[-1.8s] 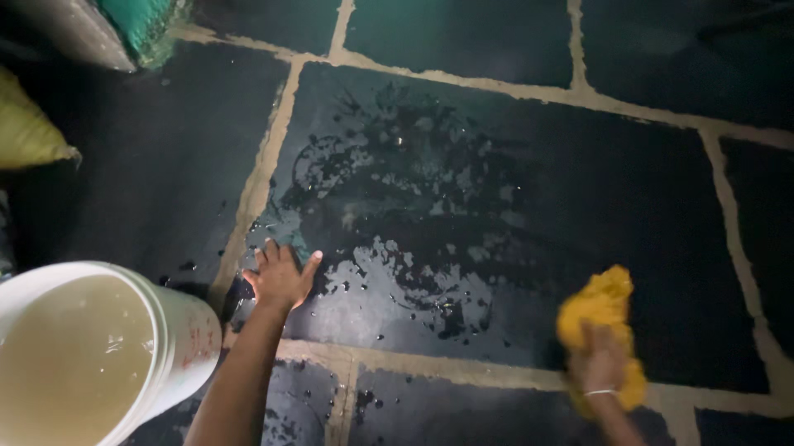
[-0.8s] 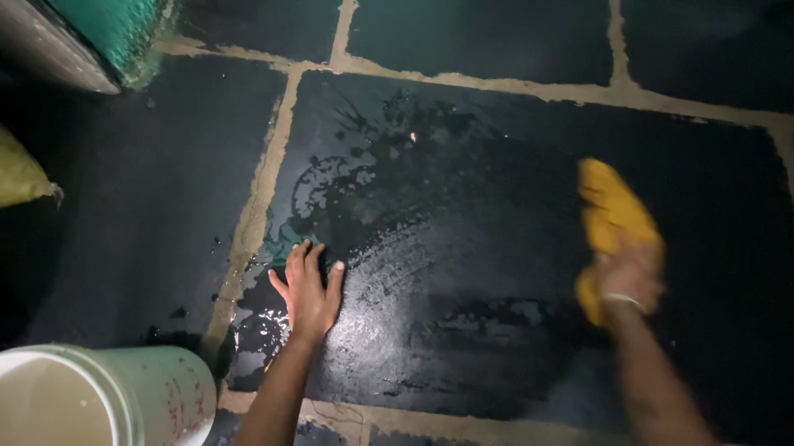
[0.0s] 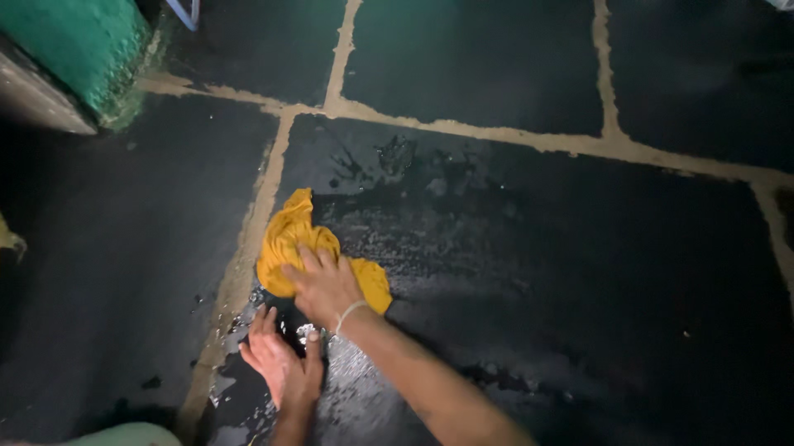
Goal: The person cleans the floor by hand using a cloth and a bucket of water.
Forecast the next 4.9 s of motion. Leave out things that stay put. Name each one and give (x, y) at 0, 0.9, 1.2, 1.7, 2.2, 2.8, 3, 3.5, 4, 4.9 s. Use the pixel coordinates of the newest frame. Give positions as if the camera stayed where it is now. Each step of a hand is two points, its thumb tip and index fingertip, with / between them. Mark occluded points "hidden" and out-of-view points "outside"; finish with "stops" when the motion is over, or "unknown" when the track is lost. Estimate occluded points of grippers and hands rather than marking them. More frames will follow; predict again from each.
yellow cloth: (310, 251) (784, 328) (681, 264) (327, 155) (430, 275) (669, 384) (464, 334) (342, 323) (571, 283) (359, 371)
left hand: (320, 332)/(274, 308) (329, 321)/(286, 298) (339, 317)/(292, 296) (327, 308)/(280, 292) (325, 322)/(258, 295) (342, 358)/(315, 328) (317, 378)/(291, 348) outside outside/(76, 441) outside/(174, 444)
right hand: (308, 294)/(293, 260) (740, 315)/(783, 329) (651, 251)/(685, 248) (331, 188)/(312, 178) (466, 285)/(451, 283) (623, 384)/(639, 376) (442, 379)/(446, 353) (351, 347)/(341, 330) (539, 293)/(561, 281) (410, 350)/(390, 329)

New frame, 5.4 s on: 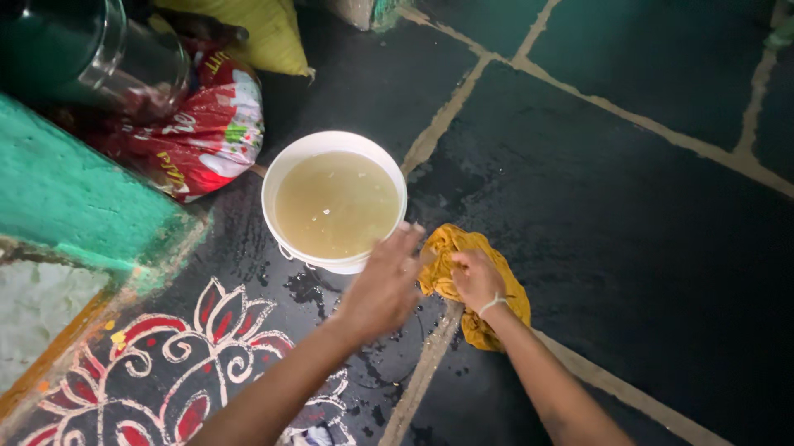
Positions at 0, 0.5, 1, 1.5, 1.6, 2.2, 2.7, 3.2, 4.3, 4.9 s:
yellow cloth: (478, 282) (472, 302) (517, 275) (407, 271) (408, 268) (445, 236) (446, 287) (428, 257) (467, 246) (455, 254)
left hand: (419, 296)/(429, 249) (437, 292)/(432, 247) (488, 192)/(481, 188) (353, 207)/(355, 206) (339, 214)/(342, 212) (368, 191)/(373, 170) (439, 229)/(440, 230) (351, 209)/(358, 208) (356, 254)/(359, 239) (496, 292)/(454, 209)
right hand: (456, 269)/(457, 257) (466, 251)/(465, 251) (620, 208)/(630, 186) (513, 243)/(507, 229) (522, 248)/(512, 233) (546, 170)/(541, 175) (492, 265)/(499, 246) (565, 217)/(570, 206) (591, 153)/(584, 142) (473, 200)/(476, 169)

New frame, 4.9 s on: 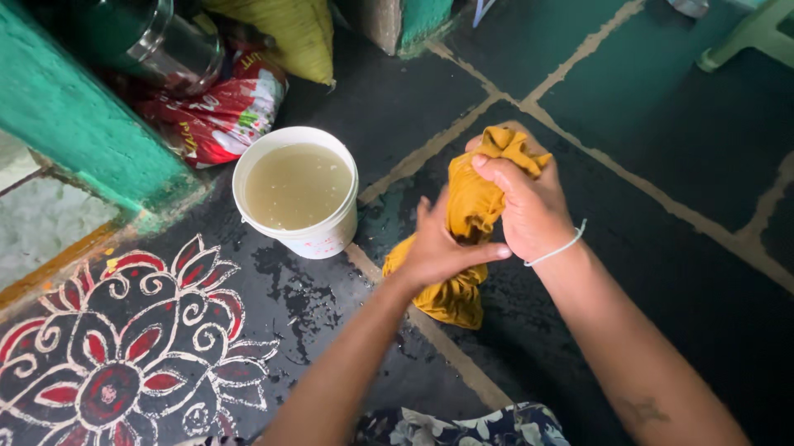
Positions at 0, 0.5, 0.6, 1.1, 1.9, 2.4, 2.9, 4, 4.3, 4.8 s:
yellow cloth: (469, 211) (559, 198) (534, 183) (373, 196) (374, 30) (325, 127) (342, 223) (253, 110) (250, 113) (308, 238)
left hand: (500, 249)/(472, 181) (461, 231)/(458, 210) (473, 191)/(487, 143) (418, 133)/(445, 108) (378, 163)/(356, 49) (311, 215)/(322, 160) (314, 165)/(308, 139) (242, 155)/(232, 139) (265, 159)/(265, 149) (274, 175)/(276, 161)

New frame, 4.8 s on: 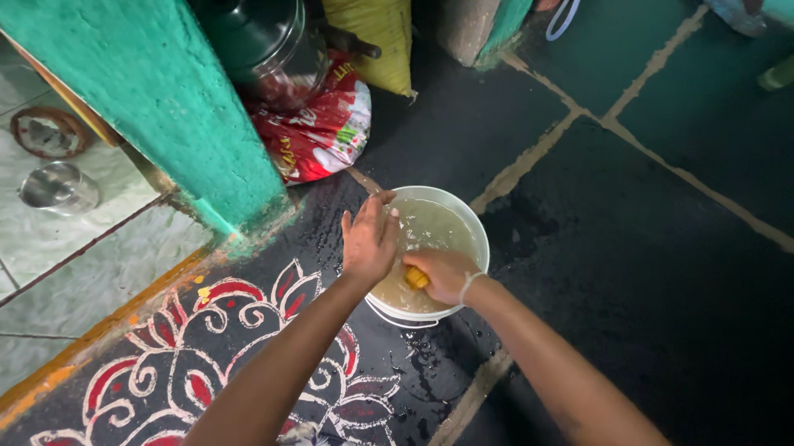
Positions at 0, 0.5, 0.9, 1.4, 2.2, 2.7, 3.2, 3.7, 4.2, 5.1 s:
yellow cloth: (417, 278) (451, 236) (522, 161) (435, 224) (454, 246) (465, 258) (465, 264) (455, 258) (465, 278) (448, 243)
left hand: (394, 214)/(392, 197) (464, 255)/(464, 198) (458, 252)/(464, 222) (447, 212)/(454, 191) (451, 233)/(452, 225) (454, 201)/(500, 230) (478, 294)/(465, 276) (462, 290)/(454, 278) (478, 319)/(497, 300) (477, 258)/(468, 251)
right hand: (427, 283)/(409, 265) (447, 242)/(441, 215) (615, 98)/(641, 67) (473, 250)/(480, 209) (446, 295)/(431, 276) (491, 252)/(482, 207) (460, 215)/(475, 209) (467, 213)/(467, 211) (476, 213)/(461, 194) (461, 187)/(457, 184)

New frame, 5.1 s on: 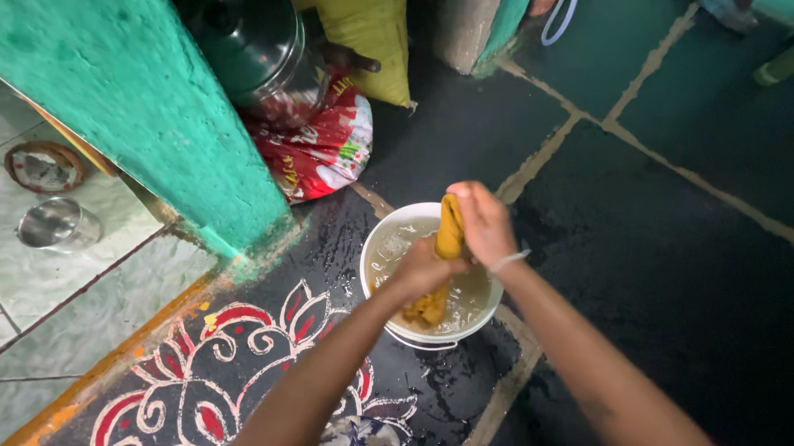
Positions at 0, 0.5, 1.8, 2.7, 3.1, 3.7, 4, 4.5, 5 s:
yellow cloth: (443, 254) (446, 284) (454, 289) (469, 221) (422, 243) (448, 284) (442, 309) (458, 286) (482, 296)
left hand: (472, 268)/(463, 261) (466, 282)/(486, 277) (449, 254)/(463, 224) (402, 209)/(434, 218) (450, 251)/(446, 245) (477, 279)/(476, 284) (476, 278)/(477, 284) (481, 275)/(492, 293) (519, 306)/(522, 308)
right hand: (456, 198)/(452, 196) (467, 224)/(465, 215) (454, 341)/(458, 326) (472, 267)/(474, 267) (469, 251)/(449, 268) (432, 203)/(444, 231) (421, 224)/(436, 235) (499, 205)/(466, 194) (501, 199)/(510, 239)

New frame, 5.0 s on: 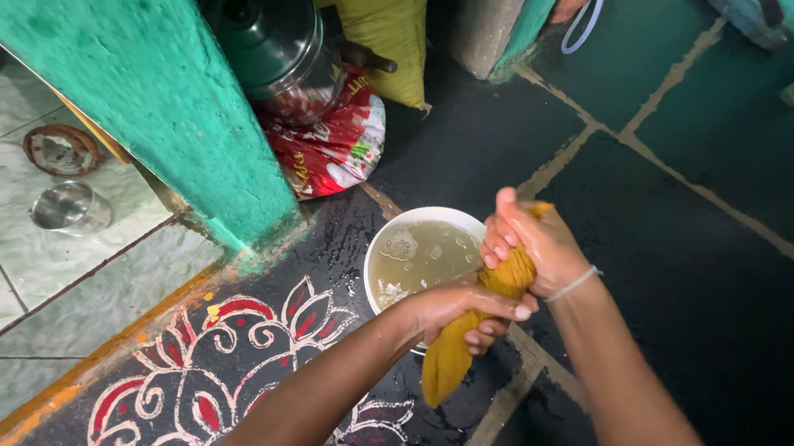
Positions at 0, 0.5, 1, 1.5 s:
yellow cloth: (486, 297) (463, 289) (457, 302) (573, 257)
left hand: (524, 307)/(526, 309) (489, 252)/(487, 257) (479, 236)/(471, 235) (579, 232)/(573, 233)
right hand: (506, 199)/(515, 239) (414, 187)/(442, 222) (414, 193)/(426, 195) (636, 290)/(616, 271)

